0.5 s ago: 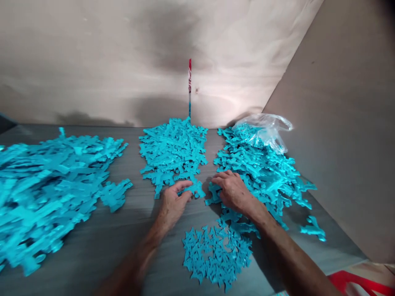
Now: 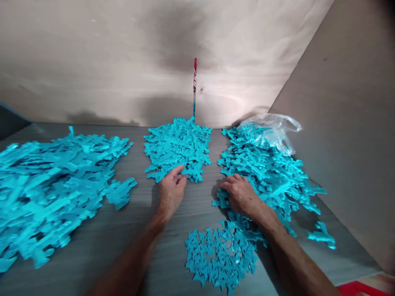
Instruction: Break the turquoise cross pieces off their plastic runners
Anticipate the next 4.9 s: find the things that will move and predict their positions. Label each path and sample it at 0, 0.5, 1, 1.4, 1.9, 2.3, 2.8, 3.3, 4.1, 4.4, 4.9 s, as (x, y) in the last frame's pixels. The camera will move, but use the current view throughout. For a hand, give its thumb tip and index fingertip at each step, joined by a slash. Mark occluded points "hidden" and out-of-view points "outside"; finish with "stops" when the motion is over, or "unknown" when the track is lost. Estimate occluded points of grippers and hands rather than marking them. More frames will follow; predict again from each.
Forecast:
turquoise plastic cross: (222, 196) (226, 194) (224, 194) (222, 193) (222, 193) (220, 196) (213, 205) (210, 212) (207, 208) stops
left hand: (186, 178)/(185, 169) (199, 210)/(203, 213) (206, 233)/(204, 232) (206, 228)/(206, 235) (209, 239)/(209, 236) (211, 230)/(214, 234) (212, 210)/(211, 203) (206, 202)/(205, 198) (203, 206)/(206, 203) (205, 200)/(208, 199) (206, 204)/(207, 200)

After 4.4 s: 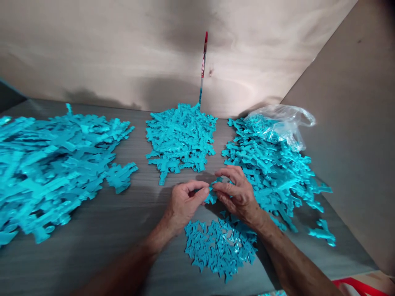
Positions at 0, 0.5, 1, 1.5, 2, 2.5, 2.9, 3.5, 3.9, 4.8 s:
turquoise plastic cross: (212, 193) (210, 195) (209, 196) (211, 190) (208, 190) (205, 187) (205, 188) (201, 194) (207, 192) (210, 190)
left hand: (207, 189)/(210, 188) (208, 194)/(209, 190) (208, 194)/(208, 192) (208, 198)/(210, 186) (208, 197)/(207, 179) (207, 196)/(199, 192) (212, 198)/(204, 176) (203, 181)/(204, 186) (205, 186)/(198, 183) (204, 186)/(206, 184)
right hand: (218, 189)/(213, 191) (217, 190)/(212, 191) (215, 196)/(212, 194) (225, 184)/(226, 189) (226, 186)/(227, 191) (220, 197)/(222, 202) (220, 195)/(222, 198) (219, 195)/(221, 199) (217, 193)/(220, 199) (221, 188)/(221, 193)

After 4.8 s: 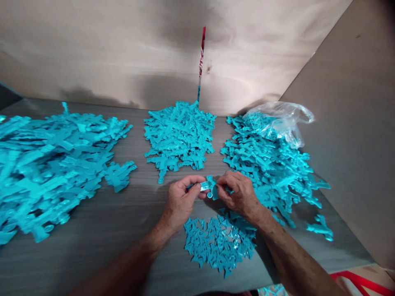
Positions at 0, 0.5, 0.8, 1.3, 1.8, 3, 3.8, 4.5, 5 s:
left hand: (203, 184)/(205, 181) (204, 189)/(206, 183) (204, 189)/(207, 183) (204, 191)/(207, 183) (205, 192)/(208, 184) (204, 190)/(208, 186) (205, 192)/(208, 186) (203, 193)/(208, 185) (202, 195)/(208, 189)
right hand: (220, 185)/(219, 190) (220, 188)/(219, 193) (218, 190)/(216, 196) (216, 191)/(214, 194) (217, 192)/(214, 197) (217, 190)/(219, 193) (216, 193)/(219, 197) (215, 192)/(217, 192) (216, 193)/(215, 196)

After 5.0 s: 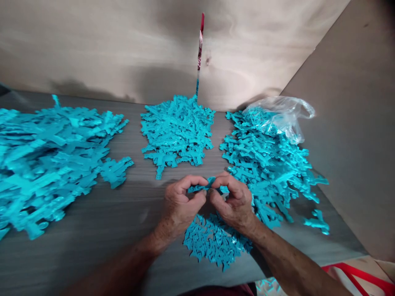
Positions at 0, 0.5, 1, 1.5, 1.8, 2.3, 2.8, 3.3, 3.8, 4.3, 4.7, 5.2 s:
turquoise plastic cross: (206, 185) (205, 185) (204, 183) (201, 177) (201, 178) (201, 178) (217, 164) (226, 158) (216, 163) (212, 167) (205, 171) (198, 171)
turquoise plastic cross: hidden hidden hidden hidden hidden hidden (222, 194) (222, 194) (222, 194) (222, 194) (222, 194) (217, 200)
left hand: (200, 191)/(206, 185) (201, 191)/(206, 186) (201, 189)/(206, 180) (197, 183)/(200, 171) (201, 184)/(201, 172) (200, 183)/(201, 174) (199, 179)/(195, 168) (199, 184)/(202, 176) (210, 204)/(221, 196) (217, 208)/(223, 203) (215, 206)/(220, 206) (213, 203)/(219, 207)
right hand: (214, 189)/(214, 192) (214, 189)/(214, 193) (213, 187)/(214, 185) (213, 185)/(215, 183) (211, 188)/(214, 186) (213, 187)/(212, 185) (229, 171)/(228, 169) (239, 166)/(236, 164) (229, 170)/(225, 167) (226, 172)/(221, 169) (219, 175)/(215, 174) (210, 172)/(206, 170)

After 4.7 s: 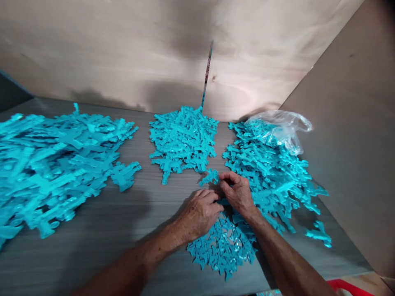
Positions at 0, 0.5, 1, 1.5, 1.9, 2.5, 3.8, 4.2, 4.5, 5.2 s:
turquoise plastic cross: (210, 178) (203, 177) (194, 170) hidden hidden hidden hidden hidden hidden hidden
turquoise plastic cross: (224, 202) (223, 204) (218, 198) (217, 197) (212, 195) (211, 195) (213, 196) stops
left hand: (218, 212)/(223, 213) (216, 209)/(223, 213) (203, 198)/(213, 197) (211, 202)/(215, 194) (206, 200)/(211, 187) (203, 199)/(212, 186) (206, 197)/(215, 189) (209, 197)/(215, 196) (208, 196)/(215, 194) (208, 197)/(215, 192)
right hand: (223, 182)/(219, 181) (214, 179)/(211, 177) (227, 186)/(224, 186) (227, 214)/(229, 218) (225, 209)/(224, 212) (226, 212)/(223, 214) (228, 199)/(227, 199) (226, 200)/(227, 196) (225, 200)/(226, 193) (225, 201)/(222, 201)

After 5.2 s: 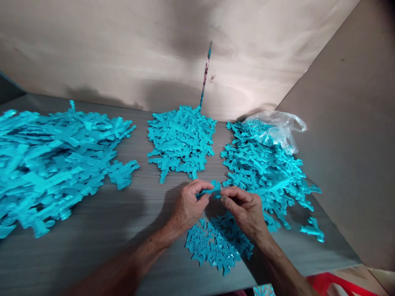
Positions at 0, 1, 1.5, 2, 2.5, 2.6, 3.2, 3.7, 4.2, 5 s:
turquoise plastic cross: (214, 190) (216, 194) (219, 195) (223, 195) (222, 194) (223, 194) (222, 195) (219, 196) (193, 167) (193, 165)
left hand: (206, 195)/(214, 190) (212, 201)/(221, 193) (215, 198)/(221, 194) (214, 197)/(223, 197) (216, 196)/(224, 198) (216, 198)/(224, 198) (215, 200)/(221, 200) (211, 199)/(216, 198) (191, 174)/(193, 166) (226, 218)/(225, 212)
right hand: (223, 198)/(220, 198) (222, 199)/(222, 200) (224, 199)/(222, 202) (228, 202)/(223, 204) (226, 201)/(224, 201) (226, 201)/(225, 201) (225, 201)/(223, 202) (221, 201)/(227, 196) (230, 193)/(234, 182) (247, 217)/(241, 215)

